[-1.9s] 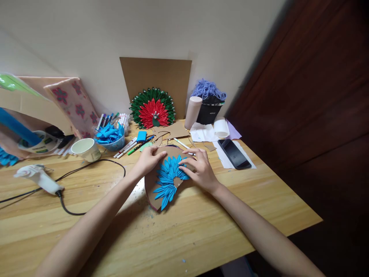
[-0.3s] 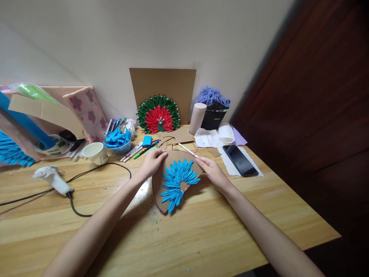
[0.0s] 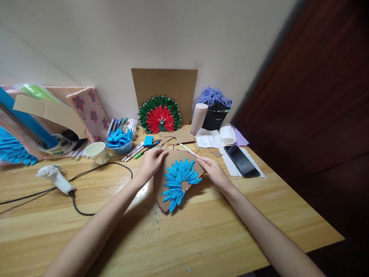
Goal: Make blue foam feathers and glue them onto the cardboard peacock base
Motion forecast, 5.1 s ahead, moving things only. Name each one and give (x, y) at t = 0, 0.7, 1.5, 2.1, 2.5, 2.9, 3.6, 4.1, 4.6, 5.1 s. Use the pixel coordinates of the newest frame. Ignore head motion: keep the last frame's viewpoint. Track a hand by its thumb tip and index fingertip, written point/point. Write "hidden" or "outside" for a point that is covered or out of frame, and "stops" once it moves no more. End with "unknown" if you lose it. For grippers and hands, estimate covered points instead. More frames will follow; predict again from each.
cardboard peacock base with blue feathers: (177, 178) (179, 178) (181, 175) (182, 158) (183, 161) stops
left hand: (168, 152)/(169, 155) (160, 149)/(159, 151) (154, 148)/(152, 143) (173, 154)/(171, 156) (173, 155)/(170, 157) (175, 156)/(172, 157) (175, 156)/(175, 156) (176, 157)/(176, 155) (174, 156)/(172, 157) (190, 165)/(192, 161)
right hand: (197, 159)/(192, 163) (197, 158)/(193, 162) (199, 157)/(194, 160) (203, 154)/(197, 154) (200, 157)/(195, 152) (197, 162)/(195, 157) (197, 163)/(196, 155) (197, 163)/(196, 154) (198, 161)/(195, 155) (195, 164)/(192, 156)

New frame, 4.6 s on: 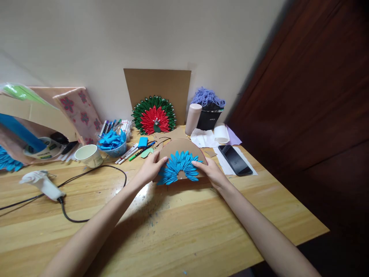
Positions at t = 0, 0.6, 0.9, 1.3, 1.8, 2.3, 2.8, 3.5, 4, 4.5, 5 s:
left hand: (168, 157)/(167, 159) (184, 166)/(186, 162) (185, 167)/(186, 165) (185, 166)/(185, 166) (183, 166)/(183, 167) (184, 166)/(183, 165) (183, 168)/(184, 160) (181, 168)/(179, 157) (173, 157)/(167, 146) (167, 153)/(169, 155) (172, 164)/(161, 151)
right hand: (192, 162)/(190, 155) (189, 164)/(187, 156) (187, 167)/(186, 157) (187, 167)/(186, 158) (187, 168)/(186, 158) (186, 168)/(185, 158) (187, 167)/(185, 158) (186, 168)/(185, 158) (189, 163)/(187, 157) (189, 162)/(188, 155) (185, 165)/(185, 157)

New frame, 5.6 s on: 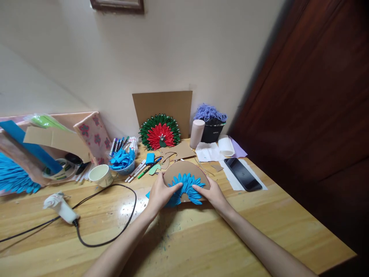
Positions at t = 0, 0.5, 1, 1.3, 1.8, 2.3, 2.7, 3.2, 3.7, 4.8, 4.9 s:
cardboard peacock base with blue feathers: (184, 184) (182, 183) (182, 180) (184, 182) (194, 168) (195, 162) (185, 188) (181, 183) (182, 180) stops
small blue foam triangle: (148, 195) (148, 195) (148, 195) (148, 195) (148, 195) (148, 195) (148, 195) (151, 198) (181, 182) (193, 185) (193, 185)
left hand: (180, 182)/(170, 173) (176, 179)/(169, 173) (167, 169)/(169, 173) (170, 172)/(172, 175) (171, 176)/(173, 189) unknown
right hand: (193, 185)/(194, 172) (198, 175)/(191, 171) (203, 172)/(194, 172) (202, 172)/(196, 177) (215, 162)/(207, 164) (215, 164)/(209, 166) (201, 174)/(199, 180) (199, 177)/(198, 176) (190, 185)/(190, 179) (196, 184)/(195, 185) (196, 184)/(195, 185)

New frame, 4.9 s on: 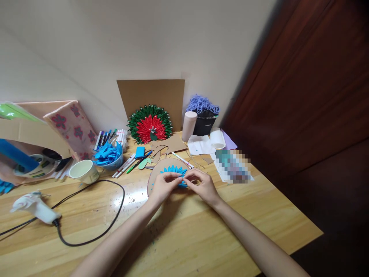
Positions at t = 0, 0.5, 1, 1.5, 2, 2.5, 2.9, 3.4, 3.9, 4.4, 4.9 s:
left hand: (185, 178)/(183, 177) (185, 179)/(181, 175) (184, 183)/(178, 175) (180, 183)/(174, 174) (183, 180)/(182, 180) (184, 180)/(185, 184) (183, 179)/(184, 185) (183, 179)/(183, 185) (181, 181)/(182, 185) (179, 179)/(179, 182) (183, 180)/(186, 180)
right hand: (185, 179)/(185, 179) (184, 179)/(187, 176) (184, 181)/(189, 176) (187, 181)/(185, 175) (188, 180)/(185, 180) (187, 179)/(186, 179) (187, 181)/(183, 181) (187, 183)/(182, 182) (187, 181)/(187, 182) (192, 175)/(190, 173) (189, 180)/(187, 179)

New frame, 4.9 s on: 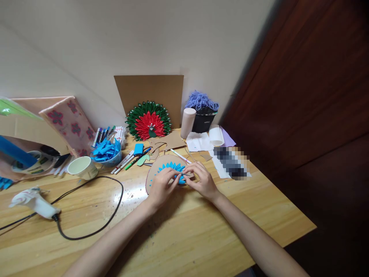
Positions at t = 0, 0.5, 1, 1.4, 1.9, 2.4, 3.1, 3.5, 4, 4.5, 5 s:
right hand: (186, 176)/(185, 175) (186, 177)/(183, 176) (184, 176)/(184, 177) (183, 177)/(184, 176) (182, 178)/(183, 177) (181, 176)/(185, 175) (186, 174)/(192, 172) (186, 177)/(182, 174) (186, 175)/(185, 176) (185, 176)/(182, 177) (184, 179)/(180, 181)

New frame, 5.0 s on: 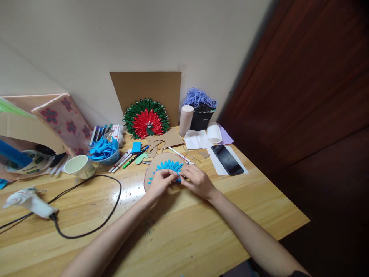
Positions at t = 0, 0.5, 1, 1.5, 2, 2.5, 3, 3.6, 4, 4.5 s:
right hand: (182, 176)/(178, 178) (181, 177)/(178, 176) (182, 174)/(180, 175) (181, 175)/(180, 176) (181, 176)/(181, 177) (181, 174)/(180, 172) (181, 171)/(180, 172) (181, 173)/(180, 174) (180, 174)/(180, 173) (177, 171)/(179, 170)

